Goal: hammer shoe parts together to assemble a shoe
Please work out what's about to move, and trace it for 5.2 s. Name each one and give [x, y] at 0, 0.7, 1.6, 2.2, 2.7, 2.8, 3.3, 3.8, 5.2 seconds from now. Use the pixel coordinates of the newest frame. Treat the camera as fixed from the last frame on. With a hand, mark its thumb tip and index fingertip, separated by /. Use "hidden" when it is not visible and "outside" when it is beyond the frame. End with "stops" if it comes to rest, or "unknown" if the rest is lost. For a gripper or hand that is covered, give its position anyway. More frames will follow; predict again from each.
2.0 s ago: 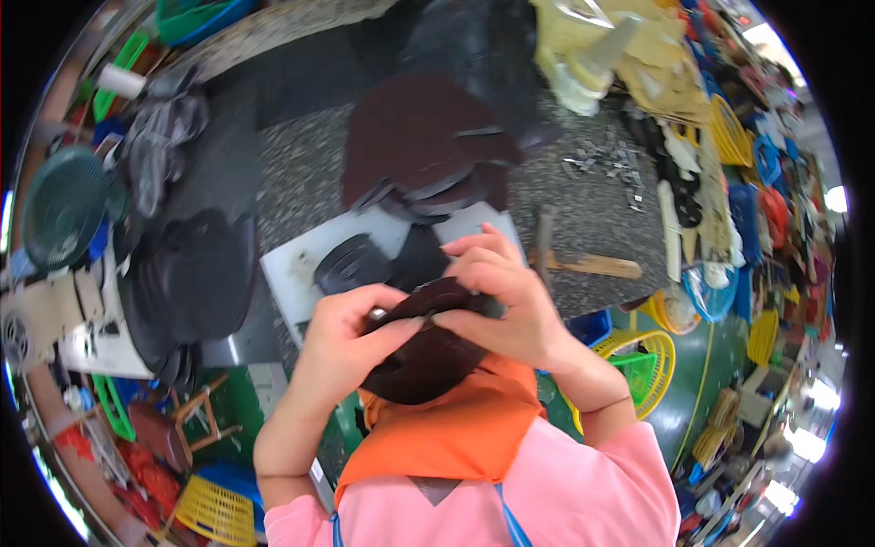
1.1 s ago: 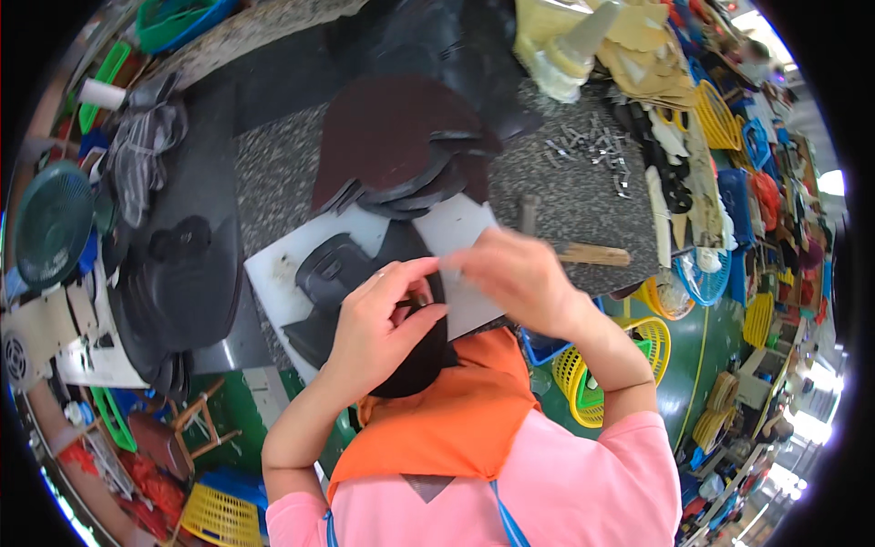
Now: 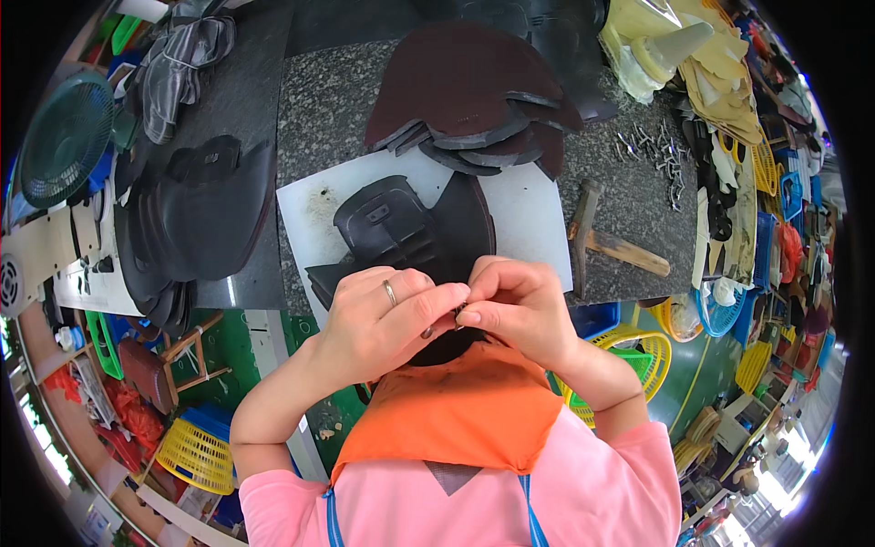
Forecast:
black leather shoe upper with maroon backing: [410, 257] [420, 281] [430, 291] [444, 277] [410, 277] stops
slim metal punch tool: [427, 332] [363, 232] [362, 299] [334, 254] [425, 292] [439, 298] [487, 424] hidden hidden
small metal buckle: [459, 313] [434, 284] [452, 287] [427, 258] hidden hidden hidden hidden hidden
left hand: [451, 319]/[463, 290] [382, 244]/[360, 202] [416, 298]/[421, 278] [359, 259]/[363, 221] [474, 213]/[488, 161] [455, 363]/[481, 302] [498, 432]/[507, 425] [473, 456]/[475, 455] [447, 337]/[463, 308]
right hand: [455, 316]/[472, 320] [441, 299]/[440, 291] [445, 302]/[458, 292] [530, 323]/[540, 311] [568, 425]/[553, 406] [570, 412]/[560, 403] [616, 402]/[613, 414] [672, 208]/[676, 202] [457, 323]/[460, 326]

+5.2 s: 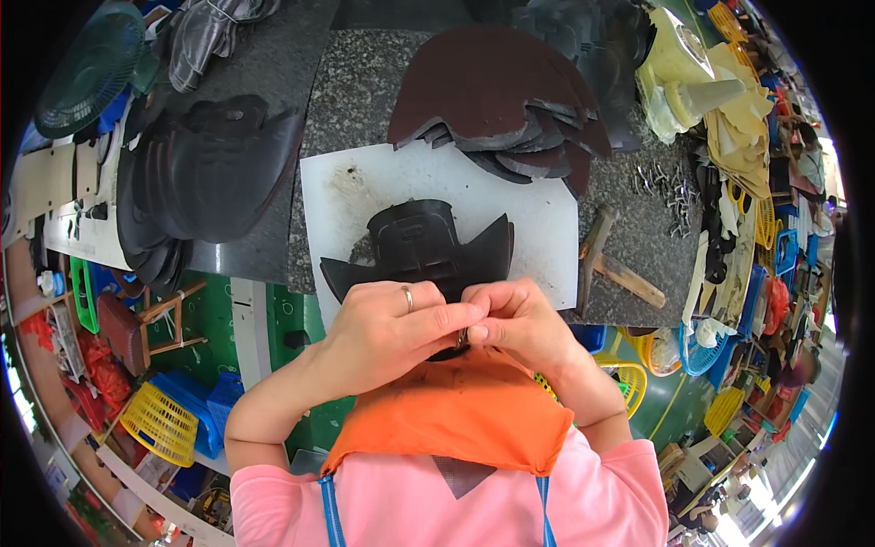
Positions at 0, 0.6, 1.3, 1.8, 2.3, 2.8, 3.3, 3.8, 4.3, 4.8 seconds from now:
black leather shoe upper with maroon backing: [421, 268] [421, 268] [421, 268] [421, 268] [421, 268] [425, 274] [435, 301] [442, 302] [449, 323] [459, 320]
slim metal punch tool: hidden hidden [429, 361] [413, 331] [414, 316] [415, 302] [412, 305] [409, 309] [405, 314] [414, 294]
small metal buckle: [463, 335] hidden hidden [455, 321] [452, 335] [451, 294] [453, 312] [463, 308] [466, 324] [479, 322]
left hand: [454, 337]/[478, 310] [450, 337]/[468, 312] [437, 336]/[473, 293] [439, 324]/[441, 313] [430, 342]/[444, 336] [419, 282]/[416, 259] [431, 294]/[443, 260] [436, 315]/[448, 287] [452, 351]/[457, 313] [456, 306]/[464, 299]
right hand: [468, 324]/[469, 327] [455, 330]/[456, 330] [455, 330]/[457, 329] [458, 333]/[459, 298] [459, 332]/[451, 327] [446, 304]/[454, 288] [458, 320]/[474, 308] [459, 320]/[483, 308] [458, 329]/[490, 315] [467, 331]/[498, 313]

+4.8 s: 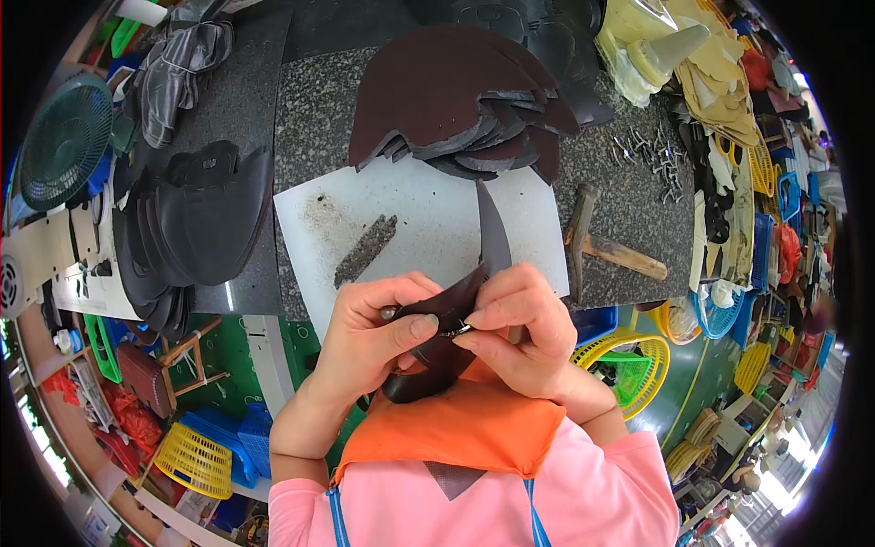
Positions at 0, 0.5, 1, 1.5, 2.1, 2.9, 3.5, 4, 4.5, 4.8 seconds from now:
black leather shoe upper with maroon backing: [444, 328] [454, 333] [453, 328] [454, 326] [453, 315] [554, 300] [464, 241] [456, 233] [459, 240] [460, 260]
wooden-handled hammer: [602, 248] [602, 248] [602, 248] [602, 248] [602, 248] [602, 248] [612, 258] [494, 252] [489, 266] [464, 205]
slim metal punch tool: [388, 313] [405, 316] [409, 308] [407, 306] hidden hidden [334, 277] stops
small metal buckle: [458, 330] [477, 341] [471, 332] [472, 323] [474, 290] hidden hidden hidden hidden hidden
left hand: [429, 319]/[440, 310] [445, 319]/[461, 319] [441, 308]/[459, 310] [447, 306]/[459, 308] [454, 263]/[462, 269] [474, 290]/[505, 274] [405, 303]/[419, 285] [417, 306]/[426, 287] [416, 308]/[424, 293] [412, 304]/[414, 291]
right hand: [449, 340]/[472, 319] [455, 344]/[486, 334] [461, 336]/[484, 316] [480, 332]/[477, 267] [493, 276]/[519, 265] [607, 245]/[606, 203] [578, 285]/[583, 265] [496, 287]/[491, 267] [488, 290]/[484, 270] [462, 227]/[503, 237]

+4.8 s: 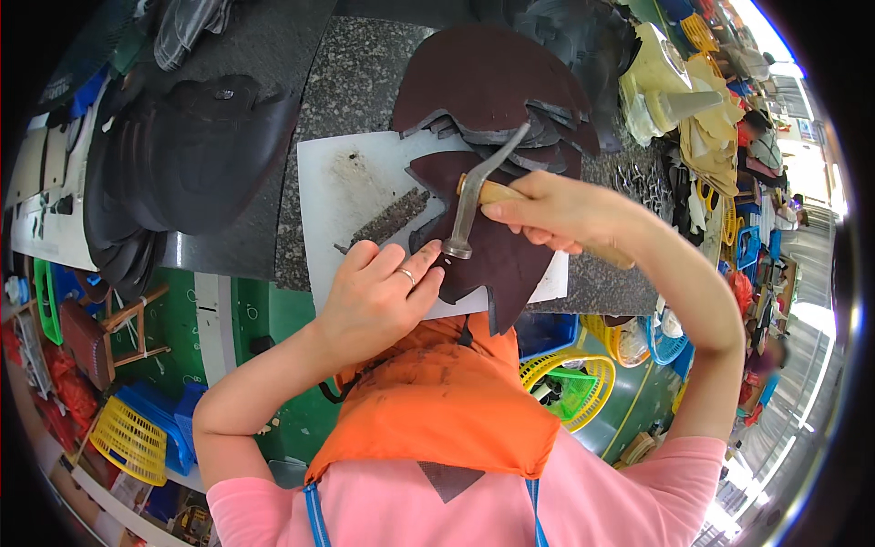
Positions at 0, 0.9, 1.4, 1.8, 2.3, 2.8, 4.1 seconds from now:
black leather shoe upper with maroon backing: [485, 246] [487, 313] [437, 278] [448, 278] [429, 274] [434, 261] [439, 268]
wooden-handled hammer: [495, 196] [613, 255] [494, 241] [514, 250] [477, 266] [523, 233] [533, 228]
slim metal punch tool: [340, 249] [327, 245] [319, 243] hidden hidden hidden [331, 254]
left hand: [421, 286]/[426, 272] [458, 268]/[469, 255] [401, 270]/[417, 244] [420, 271]/[434, 252] [429, 266]/[434, 248] [425, 338]/[451, 279] [424, 299]/[433, 258]
right hand: [490, 216]/[521, 233] [583, 278]/[586, 258] [504, 261]/[518, 243] [517, 273]/[529, 261] [510, 262]/[536, 256] [538, 250]/[550, 228] [536, 246]/[552, 226]

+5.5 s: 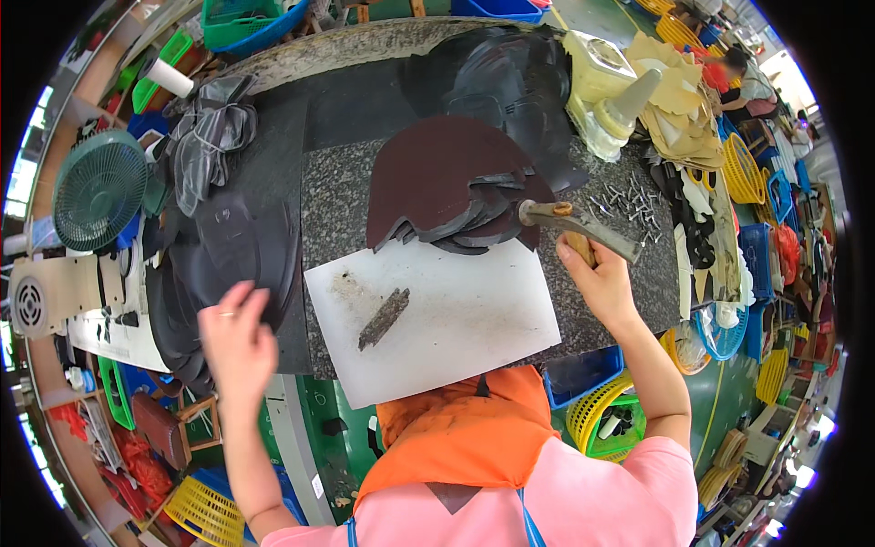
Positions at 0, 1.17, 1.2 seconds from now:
wooden-handled hammer: [571, 226] [626, 253] [642, 252]
black leather shoe upper with maroon backing: [431, 171] [493, 280] [489, 283]
left hand: [272, 331]/[271, 294] [417, 323]/[428, 308] [415, 308]/[427, 289]
right hand: [562, 247]/[562, 245] [595, 275]/[594, 263] [613, 271]/[610, 263]

